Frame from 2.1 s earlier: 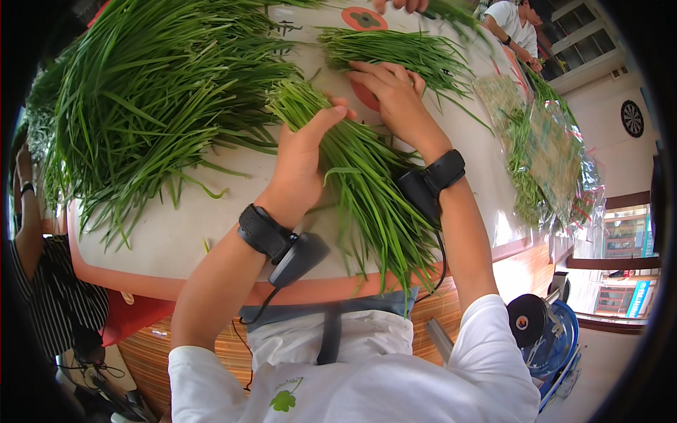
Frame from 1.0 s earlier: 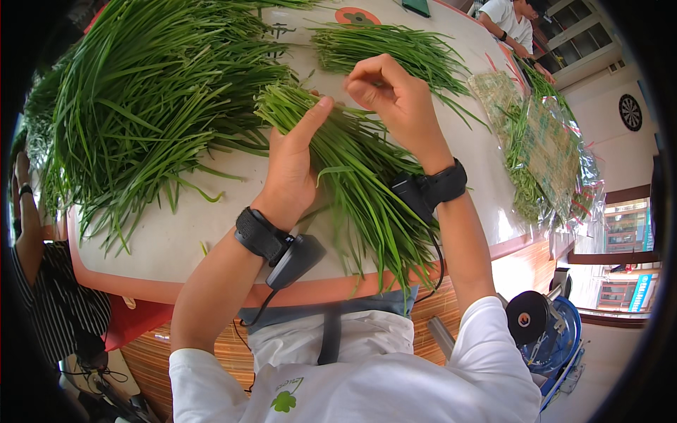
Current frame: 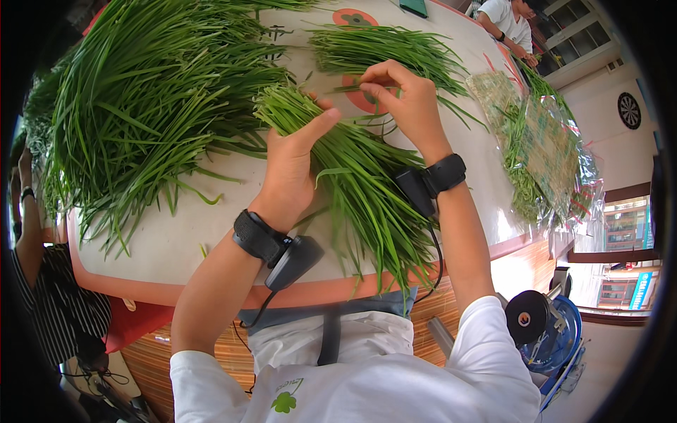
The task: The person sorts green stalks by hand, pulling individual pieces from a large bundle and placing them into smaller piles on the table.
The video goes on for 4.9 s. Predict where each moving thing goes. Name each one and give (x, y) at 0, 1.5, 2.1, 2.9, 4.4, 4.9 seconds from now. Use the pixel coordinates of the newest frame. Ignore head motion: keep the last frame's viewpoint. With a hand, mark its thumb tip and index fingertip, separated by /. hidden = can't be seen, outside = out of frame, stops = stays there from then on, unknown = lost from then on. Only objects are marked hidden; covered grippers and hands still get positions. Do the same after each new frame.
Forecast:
left hand: (334, 112)/(316, 96) (328, 105)/(326, 104) stops
right hand: (368, 88)/(367, 79) (363, 97)/(357, 87) (349, 94)/(341, 84) (363, 96)/(364, 88) (372, 92)/(371, 84) (353, 99)/(355, 87)

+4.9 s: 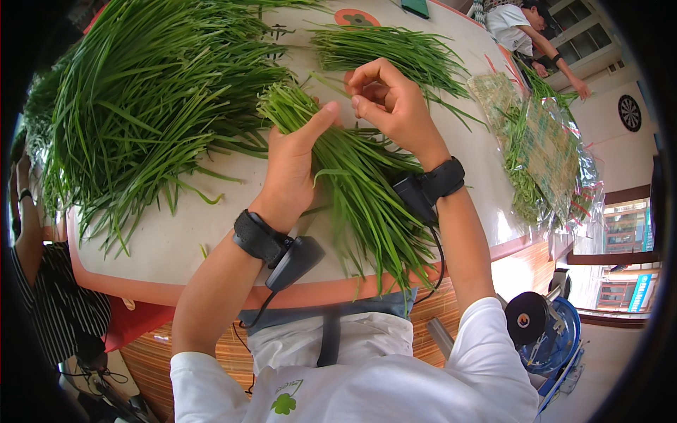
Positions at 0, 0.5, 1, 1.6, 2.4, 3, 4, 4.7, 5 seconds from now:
right hand: (355, 100)/(357, 87) (343, 114)/(345, 105) (368, 92)/(365, 83) (356, 105)/(361, 103) (373, 94)/(355, 75) (372, 93)/(357, 80) (367, 94)/(364, 84) (354, 102)/(348, 93) (377, 90)/(366, 78)

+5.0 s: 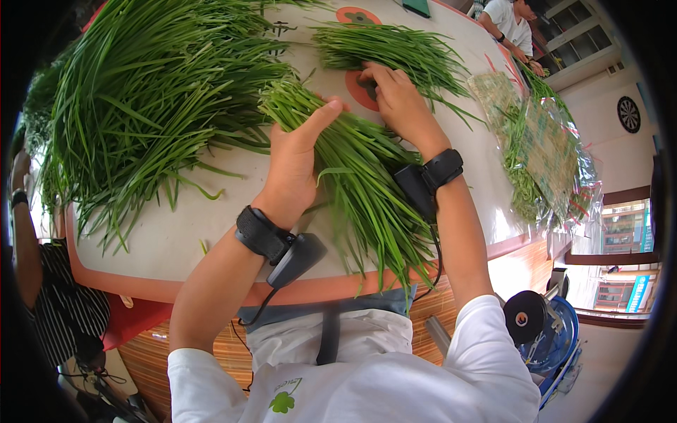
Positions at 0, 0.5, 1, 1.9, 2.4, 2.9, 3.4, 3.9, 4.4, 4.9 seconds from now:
right hand: (377, 88)/(366, 76) (369, 90)/(367, 77) (361, 95)/(364, 90) (369, 91)/(363, 75) (355, 99)/(353, 87) (355, 91)/(347, 79) (365, 93)/(358, 80) (356, 92)/(357, 85) (361, 89)/(353, 74) (362, 91)/(360, 79)

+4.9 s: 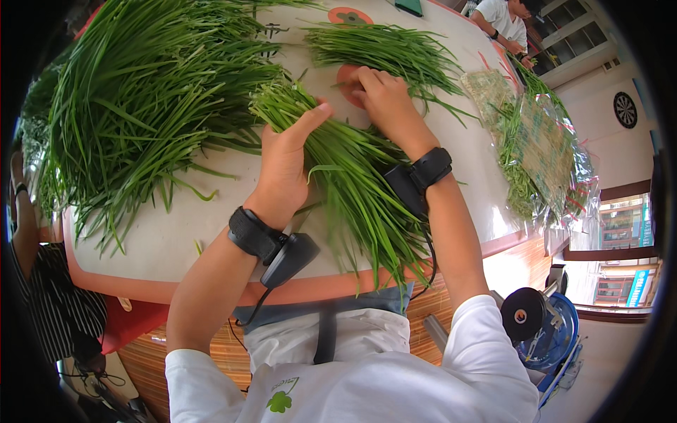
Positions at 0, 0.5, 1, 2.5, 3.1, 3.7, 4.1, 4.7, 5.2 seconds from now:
right hand: (354, 91)/(352, 79) (339, 97)/(339, 85) (367, 93)/(361, 81) (348, 84)/(338, 78) (357, 85)/(344, 68) (328, 100)/(331, 89) (347, 78)/(346, 64) (348, 91)/(347, 78) (338, 98)/(339, 88)

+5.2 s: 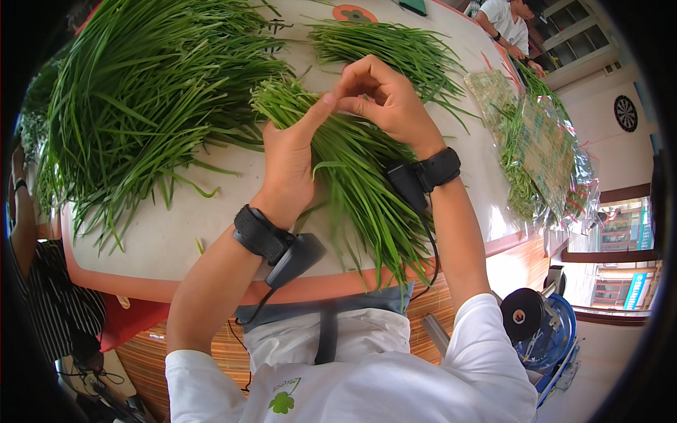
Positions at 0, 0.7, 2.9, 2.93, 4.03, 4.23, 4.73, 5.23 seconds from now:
left hand: (326, 96)/(329, 98) (331, 100)/(326, 97) (331, 102)/(328, 102) (330, 105)/(326, 104) (328, 105)/(329, 96) (322, 104)/(321, 97) (321, 96)/(331, 91) (343, 147)/(331, 96)
right hand: (344, 96)/(346, 85) (342, 105)/(345, 87) (359, 88)/(357, 66) (359, 88)/(357, 67) (356, 86)/(354, 75) (357, 91)/(355, 81) (332, 99)/(328, 90) (352, 82)/(360, 51)

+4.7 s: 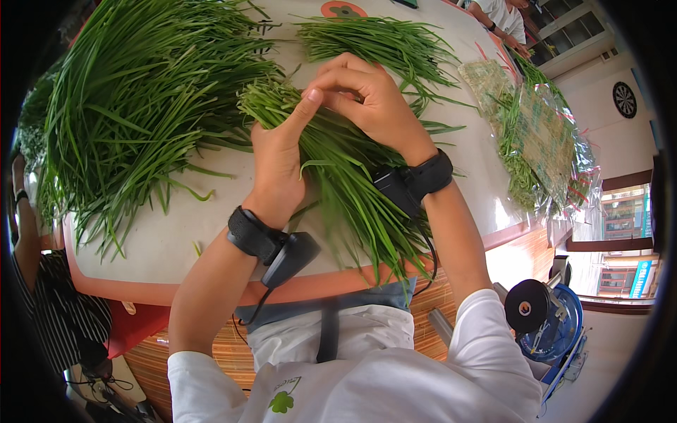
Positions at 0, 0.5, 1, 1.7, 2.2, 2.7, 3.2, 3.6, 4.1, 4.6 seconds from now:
bundle of green chive stalks: (333, 163) (332, 163) (332, 162) (331, 164) (272, 135) hidden (136, 76) (155, 83) stops
left hand: (309, 94)/(319, 88) (334, 144)/(320, 94) (315, 97)/(308, 94) (312, 98)/(312, 89) (182, 85)/(181, 60) unknown
right hand: (320, 97)/(316, 88) (342, 79)/(348, 47) (335, 78)/(339, 71) (321, 109)/(325, 90) (374, 73)/(359, 102) (380, 68)/(364, 89) (376, 111)/(367, 92) (387, 128)/(385, 119) (383, 122)/(384, 117) (379, 115)/(382, 110)

